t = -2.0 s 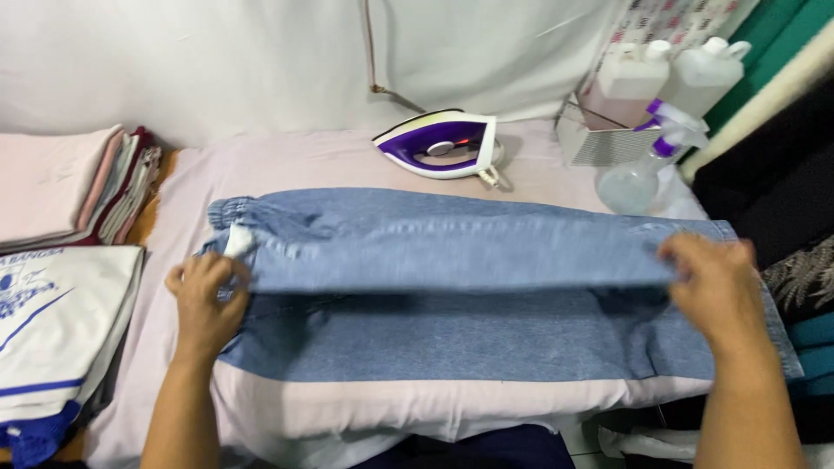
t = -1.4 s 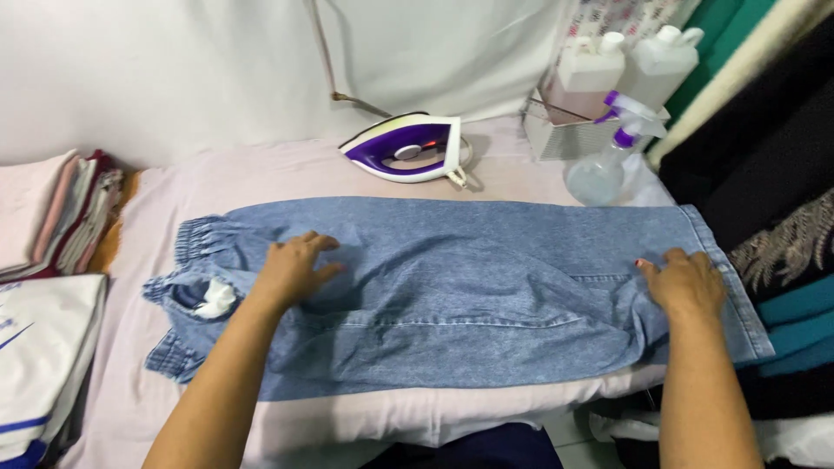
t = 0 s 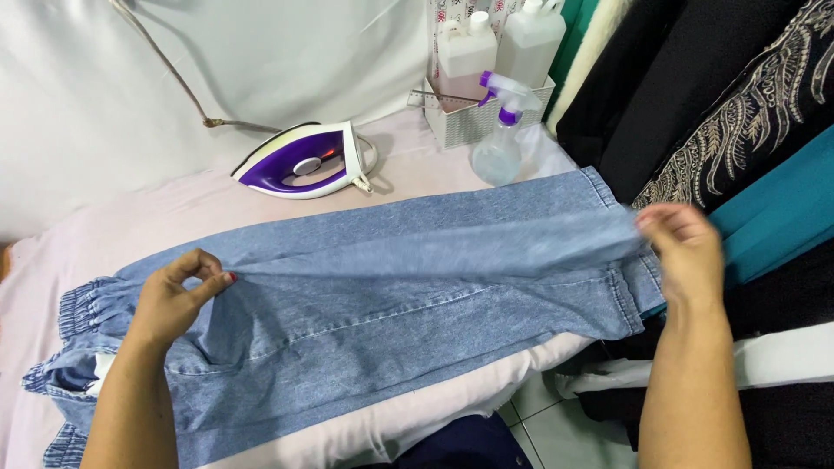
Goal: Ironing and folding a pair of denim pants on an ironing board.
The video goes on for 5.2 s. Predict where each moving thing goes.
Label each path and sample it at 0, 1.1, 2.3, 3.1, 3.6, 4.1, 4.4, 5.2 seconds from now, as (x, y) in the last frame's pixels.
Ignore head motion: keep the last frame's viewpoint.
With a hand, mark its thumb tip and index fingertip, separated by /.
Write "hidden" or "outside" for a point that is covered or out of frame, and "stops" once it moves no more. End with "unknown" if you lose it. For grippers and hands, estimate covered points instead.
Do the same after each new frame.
light blue denim pants: (358, 310) (357, 307) (366, 298) (379, 301) (378, 299) (380, 296) (380, 297) (374, 308)
left hand: (230, 278)/(221, 283) (236, 281)/(224, 285) (309, 376)/(303, 355) (264, 281)/(259, 271) (347, 307)/(344, 300) (330, 299)/(327, 294) (281, 266)/(280, 259) (365, 406)/(366, 402)
right hand: (629, 223)/(629, 215) (610, 221)/(619, 220) (615, 294)/(635, 280) (616, 177)/(624, 173) (617, 160)/(619, 159) (624, 168)/(611, 155) (632, 104)/(633, 85) (650, 258)/(649, 257)

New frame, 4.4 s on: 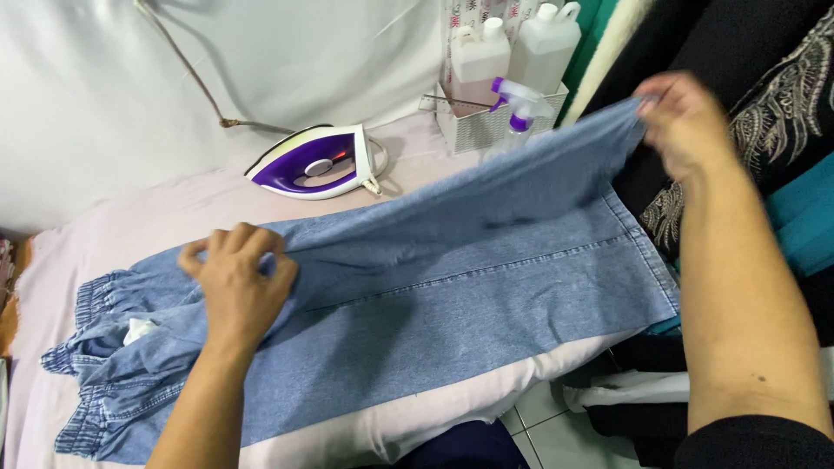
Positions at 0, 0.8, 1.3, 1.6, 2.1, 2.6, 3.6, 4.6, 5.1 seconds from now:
light blue denim pants: (378, 293) (375, 305) (359, 301) (355, 301) (371, 304) (368, 303) (314, 317) (291, 321) (281, 325)
left hand: (283, 260)/(282, 253) (362, 400)/(363, 396) (359, 395)/(363, 393) (358, 396)/(359, 395) (337, 318)/(339, 297) (315, 242)/(308, 224) (135, 256)/(143, 242) (391, 392)/(380, 333) (419, 378)/(425, 337)
right hand: (637, 108)/(638, 89) (654, 264)/(654, 263) (592, 213)/(614, 194) (582, 204)/(617, 198) (536, 214)/(555, 187) (356, 411)/(349, 383) (183, 421)/(176, 421) (501, 300)/(500, 306) (493, 352)/(505, 337)

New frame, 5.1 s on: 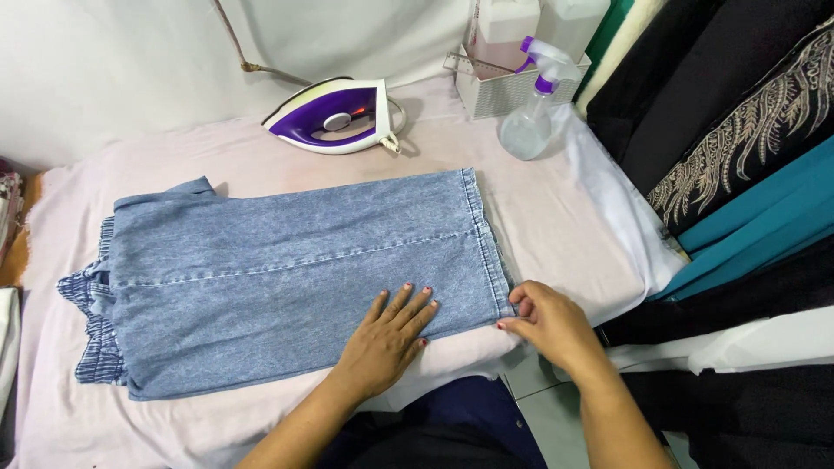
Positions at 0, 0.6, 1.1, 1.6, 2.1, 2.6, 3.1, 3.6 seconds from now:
left hand: (426, 341)/(435, 303) (362, 347)/(383, 310) (320, 252)/(278, 219) (304, 218)/(280, 190) (373, 317)/(353, 271) (326, 370)/(327, 333) (319, 369)/(318, 361) (319, 370)/(317, 365)
right hand: (500, 322)/(512, 309) (518, 312)/(525, 310) (415, 243)/(417, 199) (422, 193)/(427, 162) (411, 274)/(418, 235) (530, 276)/(534, 281) (531, 295)/(533, 308) (522, 305)/(531, 313)

